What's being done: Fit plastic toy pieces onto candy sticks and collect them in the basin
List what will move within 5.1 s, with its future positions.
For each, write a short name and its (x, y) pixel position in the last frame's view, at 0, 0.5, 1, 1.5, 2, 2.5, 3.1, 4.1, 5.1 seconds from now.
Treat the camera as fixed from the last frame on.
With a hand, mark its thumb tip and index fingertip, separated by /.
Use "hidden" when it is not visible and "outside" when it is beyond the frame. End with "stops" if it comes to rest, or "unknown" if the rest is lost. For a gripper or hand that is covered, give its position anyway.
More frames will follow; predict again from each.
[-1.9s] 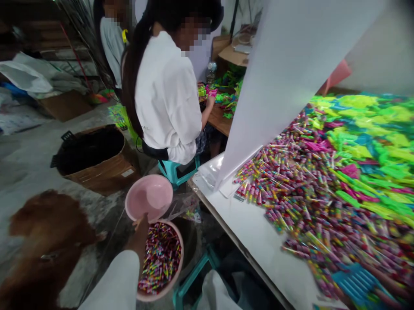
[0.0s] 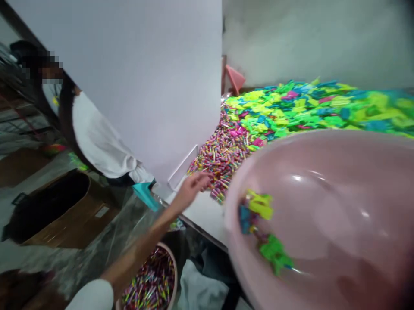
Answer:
pile of candy sticks: (220, 159) (239, 182) (238, 180) (237, 171) (238, 162) (242, 163) stops
green plastic toy piece: hidden hidden hidden hidden hidden (266, 148) (288, 144) (281, 151) (285, 152)
candy stick: hidden hidden hidden hidden hidden (245, 137) (250, 128) (272, 118) (271, 123)
left hand: (208, 180)/(213, 178) (263, 227)/(269, 220) (256, 219)/(264, 211) (242, 195)/(242, 176) (246, 151)/(246, 149) (250, 139)/(245, 141) (259, 127)/(255, 127) (280, 118)/(284, 116) (277, 124)/(285, 125)

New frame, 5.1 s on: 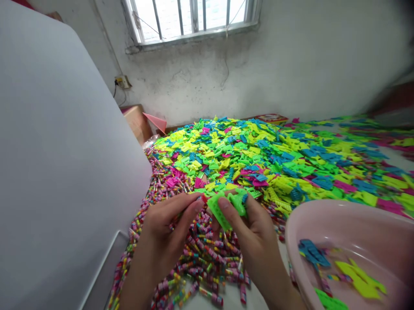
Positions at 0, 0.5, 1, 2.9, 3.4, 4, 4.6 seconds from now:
green plastic toy piece: (226, 208) (222, 208) (224, 211) hidden outside stops
magenta plastic toy piece: hidden hidden hidden (209, 200) (205, 196) (219, 193) (223, 200)
candy stick: hidden hidden hidden hidden (197, 206) (192, 191) (189, 194)
left hand: (201, 204)/(211, 200) (200, 204)/(210, 198) (200, 207)/(211, 198) (206, 199)/(205, 198) (200, 208)/(200, 211) (199, 191)/(202, 188) (193, 189)/(200, 190)

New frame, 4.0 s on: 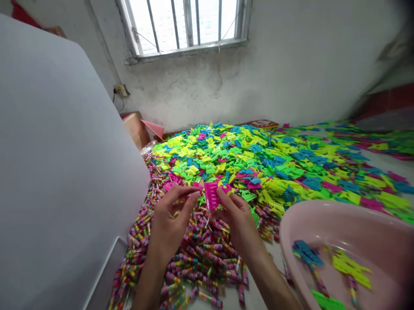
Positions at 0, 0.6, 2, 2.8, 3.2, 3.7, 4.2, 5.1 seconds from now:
magenta plastic toy piece: (215, 195) (219, 202) (220, 204) (224, 201) (223, 200) (242, 192) (347, 287) (347, 287)
candy stick: (190, 195) (187, 197) (199, 200) (202, 201) (201, 201) (214, 195) (383, 302) (383, 302)
candy stick: hidden hidden hidden hidden hidden hidden (202, 222) (190, 195)
left hand: (197, 194)/(199, 191) (191, 192)/(198, 193) (214, 212)/(209, 193) (211, 213)/(212, 182) (211, 215)/(215, 186) (196, 199)/(203, 180) (204, 228)/(206, 220) (195, 195)/(197, 192)
right hand: (216, 192)/(215, 202) (211, 199)/(211, 204) (214, 193)/(217, 207) (220, 193)/(215, 196) (220, 195)/(216, 203) (246, 189)/(237, 187) (225, 194)/(221, 183) (210, 195)/(212, 194)

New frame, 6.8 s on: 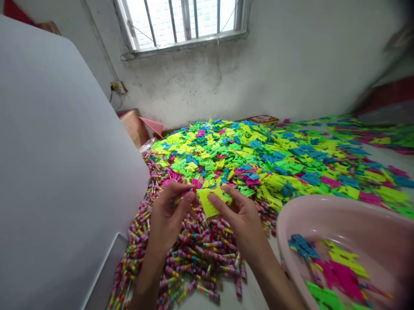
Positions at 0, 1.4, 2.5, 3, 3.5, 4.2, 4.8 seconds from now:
yellow plastic toy piece: (213, 201) (217, 200) (393, 258) (385, 298) stops
candy stick: (186, 193) (193, 196) hidden (367, 269) stops
candy stick: hidden hidden hidden (194, 211) (187, 196) (183, 190) (188, 190)
left hand: (194, 194)/(195, 191) (213, 209)/(205, 188) (202, 202)/(201, 199) (196, 213)/(201, 216) (197, 191)/(197, 191) (189, 186)/(195, 179) (195, 189)/(200, 185)
right hand: (208, 193)/(209, 194) (210, 191)/(213, 193) (274, 199)/(252, 172) (212, 202)/(212, 198) (206, 190)/(207, 187) (213, 189)/(209, 198) (208, 194)/(209, 189)

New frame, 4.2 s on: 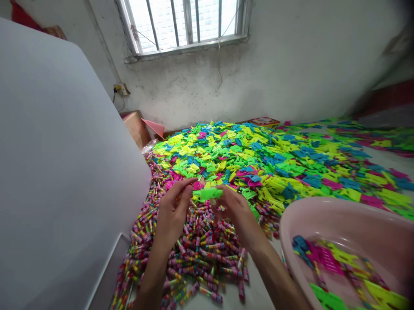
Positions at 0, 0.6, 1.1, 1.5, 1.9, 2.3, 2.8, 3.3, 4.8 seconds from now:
green plastic toy piece: (208, 195) (214, 203) (216, 204) (216, 203) (214, 208) (222, 201) (225, 204) (227, 199) (335, 304)
candy stick: (187, 191) (192, 191) (193, 191) (192, 193) (191, 198) (200, 198) (201, 199) (204, 194) hidden
left hand: (193, 187)/(199, 180) (199, 190)/(203, 186) (199, 193)/(206, 187) (198, 196)/(204, 186) (195, 203)/(204, 193) (218, 210)/(209, 186) (222, 213)/(211, 197) (225, 209)/(209, 185) (204, 204)/(205, 207)
right hand: (217, 190)/(213, 199) (212, 195)/(213, 190) (213, 196)/(215, 200) (213, 199)/(216, 207) (209, 200)/(213, 211) (215, 191)/(216, 195) (219, 191)/(217, 191) (229, 186)/(228, 184) (225, 199)/(223, 197)

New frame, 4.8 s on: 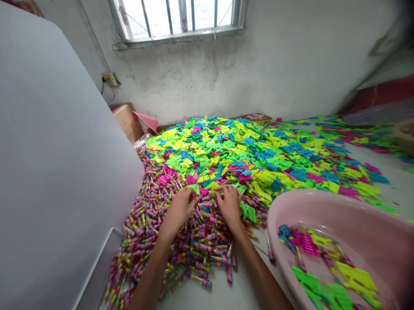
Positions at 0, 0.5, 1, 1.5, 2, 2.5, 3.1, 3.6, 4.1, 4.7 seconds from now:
yellow plastic toy piece: (212, 189) (204, 195) (213, 197) (214, 196) (218, 194) (216, 195) (212, 189) (390, 277) (379, 298) (379, 298)
candy stick: (192, 199) (180, 184) (187, 185) (188, 191) (195, 191) (194, 190) (189, 187) hidden hidden hidden
left hand: (196, 198)/(197, 200) (187, 180)/(186, 183) (192, 185)/(198, 182) (195, 191)/(201, 189) (216, 204)/(203, 182) (215, 206)/(205, 192) (211, 200)/(200, 184) (193, 205)/(189, 198) (184, 209)/(182, 208) (189, 206)/(189, 209)
right hand: (217, 192)/(215, 191) (203, 187)/(203, 187) (205, 189)/(206, 184) (204, 192)/(210, 192) (209, 183)/(213, 188) (209, 183)/(211, 188) (208, 184)/(205, 191) (231, 181)/(234, 168) (228, 197)/(224, 189) (230, 192)/(229, 187)

